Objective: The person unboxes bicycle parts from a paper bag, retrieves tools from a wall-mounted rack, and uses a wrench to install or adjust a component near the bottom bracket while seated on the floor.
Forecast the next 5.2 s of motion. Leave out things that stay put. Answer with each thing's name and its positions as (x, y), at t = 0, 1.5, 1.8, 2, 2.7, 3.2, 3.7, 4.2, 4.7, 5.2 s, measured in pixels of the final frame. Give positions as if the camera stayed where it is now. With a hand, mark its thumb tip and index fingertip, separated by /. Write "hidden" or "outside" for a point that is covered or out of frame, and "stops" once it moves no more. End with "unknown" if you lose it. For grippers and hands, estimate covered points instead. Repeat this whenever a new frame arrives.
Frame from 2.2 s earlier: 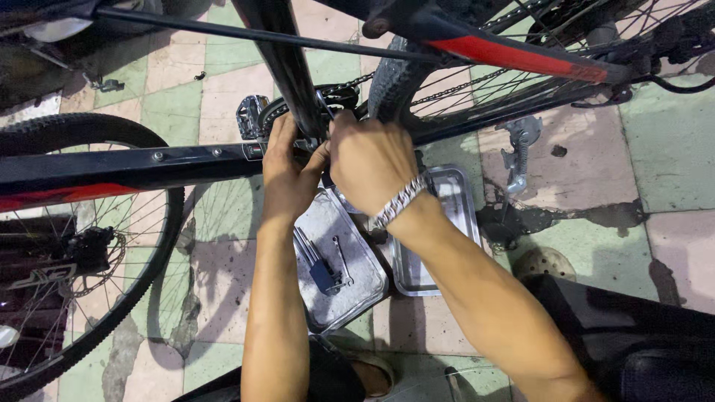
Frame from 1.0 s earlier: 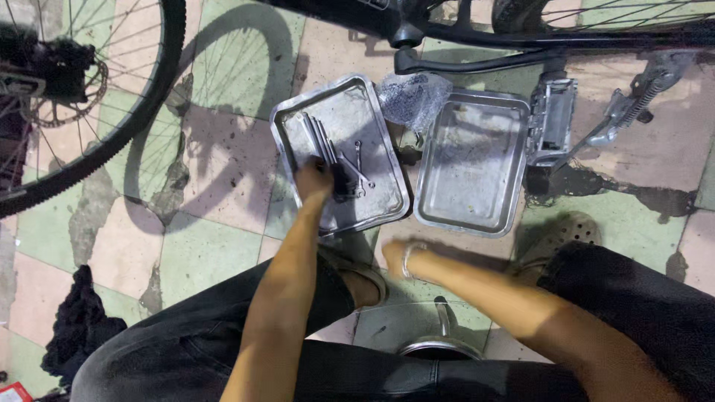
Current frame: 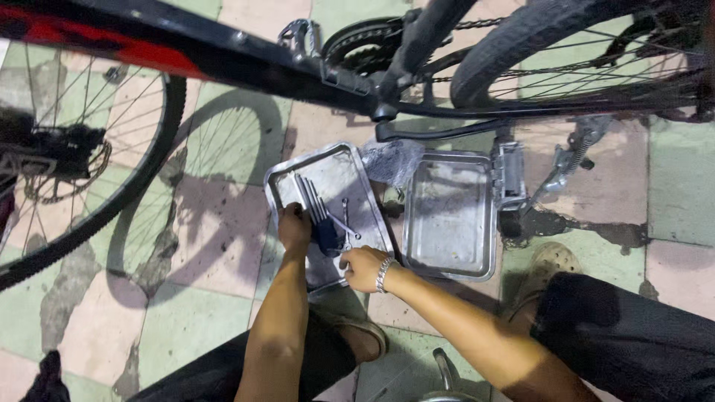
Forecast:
silver L-shaped hex key: hidden (341, 137) (342, 129) (341, 130) (337, 132) (334, 133) (335, 117) (327, 124) (343, 125) (362, 129)
black bicycle crankset with pedals: (366, 54) (366, 54) (366, 54) (366, 54) (366, 54) (366, 54) (366, 54) (324, 103) (346, 123) (333, 141)
left hand: (305, 210)/(300, 207) (332, 162)/(318, 128) (332, 163)/(315, 127) (334, 163)/(317, 127) (332, 157)/(313, 121) (331, 158)/(312, 125) (331, 138)/(316, 104) (319, 135)/(303, 82) (336, 149)/(315, 77) (329, 145)/(311, 75)
right hand: (350, 275)/(345, 270) (348, 175)/(354, 179) (350, 163)/(358, 164) (347, 154)/(361, 147) (341, 127)/(353, 117) (346, 170)/(346, 140) (342, 171)/(350, 142) (337, 166)/(347, 133) (355, 165)/(368, 134) (377, 155)/(383, 159)

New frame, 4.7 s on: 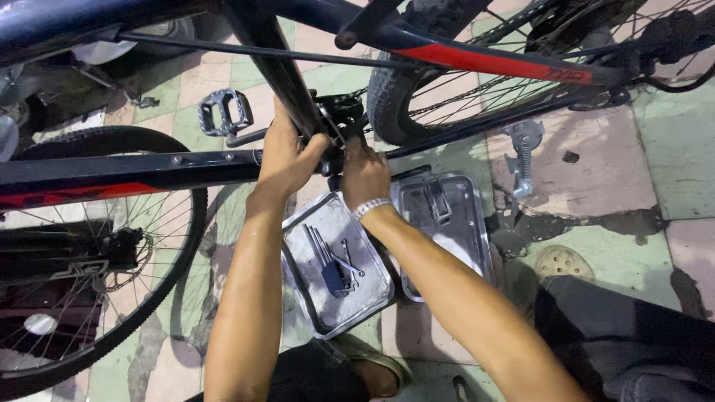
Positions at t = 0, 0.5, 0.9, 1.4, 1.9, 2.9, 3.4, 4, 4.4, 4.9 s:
silver L-shaped hex key: (331, 123) (332, 114) hidden hidden hidden hidden (346, 151) (356, 160) (357, 84) (355, 76)
black bicycle crankset with pedals: (326, 116) (301, 105) stops
left hand: (321, 137)/(295, 85) (315, 135)/(291, 84) (321, 130)/(292, 92) (313, 134)/(284, 89) (326, 132)/(306, 104) (319, 135)/(302, 107) (320, 119)/(320, 111) (318, 112)/(302, 103) (321, 62)/(318, 59) (310, 107)/(313, 111)
right hand: (347, 154)/(352, 126) (347, 130)/(356, 135) (308, 99)/(320, 95) (333, 99)/(340, 102) (328, 139)/(338, 123) (325, 113)/(333, 110) (358, 185)/(364, 162) (355, 181)/(355, 172) (363, 109)/(366, 89) (347, 95)/(341, 104)

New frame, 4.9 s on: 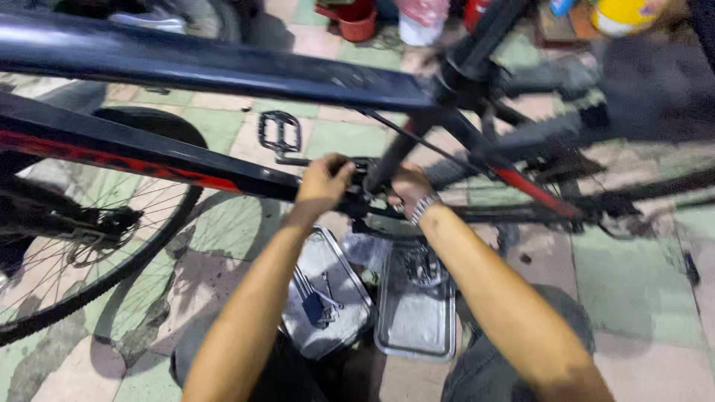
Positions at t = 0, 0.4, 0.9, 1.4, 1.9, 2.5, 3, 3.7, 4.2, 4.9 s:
silver L-shaped hex key: (405, 156) (405, 149) (406, 180) (383, 170) (396, 160) (387, 126) (379, 176) (366, 180) (358, 190) (370, 158)
left hand: (352, 165)/(351, 167) (363, 171)/(364, 166) (353, 167)/(358, 155) (340, 176)/(348, 158) (343, 175)/(349, 158) (339, 173)/(347, 157) (339, 172)/(344, 156) (329, 104)/(337, 95) (337, 109)/(342, 105) (332, 184)/(343, 145)
right hand: (386, 164)/(378, 171) (399, 153)/(401, 168) (397, 182)/(394, 192) (386, 182)/(388, 166) (385, 163)/(389, 157) (385, 129)/(382, 124) (383, 194)/(384, 186) (363, 209)/(368, 203) (357, 210)/(358, 209) (378, 172)/(374, 170)

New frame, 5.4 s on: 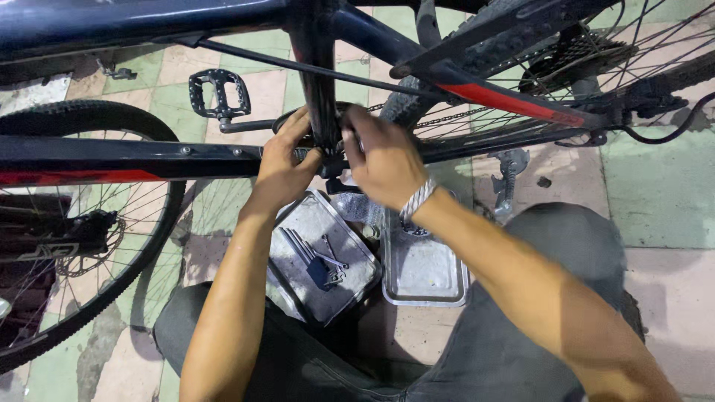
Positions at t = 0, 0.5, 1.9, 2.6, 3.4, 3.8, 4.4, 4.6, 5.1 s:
silver L-shaped hex key: (347, 121) (344, 120) (342, 121) (345, 114) (330, 126) (338, 114) (323, 110) (323, 122) (326, 118)
left hand: (316, 153)/(318, 108) (317, 152)/(318, 108) (319, 151)/(327, 111) (316, 152)/(324, 116) (311, 153)/(317, 116) (305, 153)/(311, 117) (306, 151)/(312, 115) (304, 152)/(309, 117) (298, 156)/(305, 120)
right hand: (346, 136)/(350, 126) (352, 160)/(357, 134) (353, 171)/(357, 157) (355, 143)/(364, 134) (348, 175)/(347, 138) (353, 164)/(357, 145) (334, 148)/(342, 142) (338, 178)/(339, 135) (345, 174)/(351, 159)

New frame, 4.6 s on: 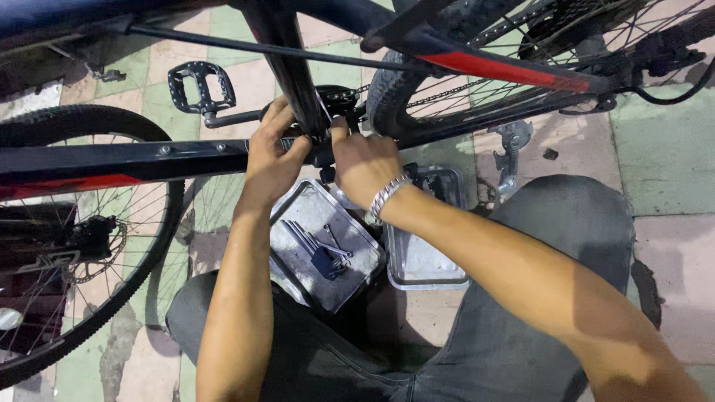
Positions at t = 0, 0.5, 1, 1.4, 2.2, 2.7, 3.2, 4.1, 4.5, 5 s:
silver L-shaped hex key: (324, 109) (327, 105) (315, 93) (323, 110) (334, 103) (330, 109) (327, 114) (321, 111) stops
left hand: (305, 141)/(309, 105) (299, 144)/(305, 108) (302, 141)/(306, 104) (304, 143)/(309, 107) (302, 139)/(308, 101) (302, 143)/(307, 103) (303, 142)/(307, 103) (303, 143)/(306, 105) (298, 146)/(299, 104) (294, 149)/(296, 112)
right hand: (341, 166)/(341, 123) (348, 162)/(353, 147) (319, 108)/(336, 103) (335, 167)/(338, 137) (347, 139)/(356, 126) (318, 87)/(332, 96) (337, 147)/(341, 130) (319, 107)/(331, 100) (331, 152)/(336, 137) (340, 139)/(348, 136)

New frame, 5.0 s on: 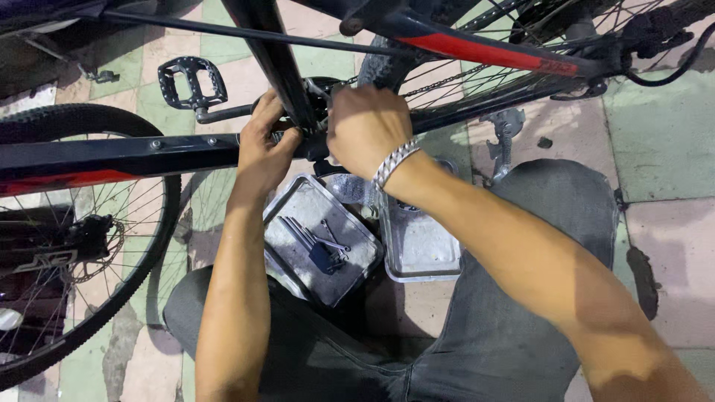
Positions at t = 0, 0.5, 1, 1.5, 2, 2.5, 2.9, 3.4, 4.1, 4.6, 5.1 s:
silver L-shaped hex key: (320, 92) (335, 109) (346, 122) (356, 126) (395, 115) (392, 100) (387, 115) (392, 116) (400, 117) (405, 118) (387, 152)
thin black shift cable: hidden hidden hidden hidden hidden hidden hidden hidden hidden (349, 157) (358, 141)
left hand: (294, 134)/(297, 96) (307, 136)/(311, 102) (300, 137)/(306, 102) (306, 104)/(301, 110) (328, 99)/(337, 101) (353, 167)/(357, 165) (366, 157)/(370, 150) (372, 149)/(370, 141) (381, 146)/(385, 144) (360, 180)/(360, 177) (408, 195)/(415, 195)
right hand: (340, 124)/(347, 121) (321, 100)/(331, 92) (362, 155)/(360, 151) (360, 145)/(356, 139) (387, 126)/(388, 127) (384, 111)/(383, 110) (380, 124)/(379, 112) (387, 117)/(386, 108) (396, 120)/(401, 120) (396, 125)/(401, 126) (379, 150)/(397, 156)

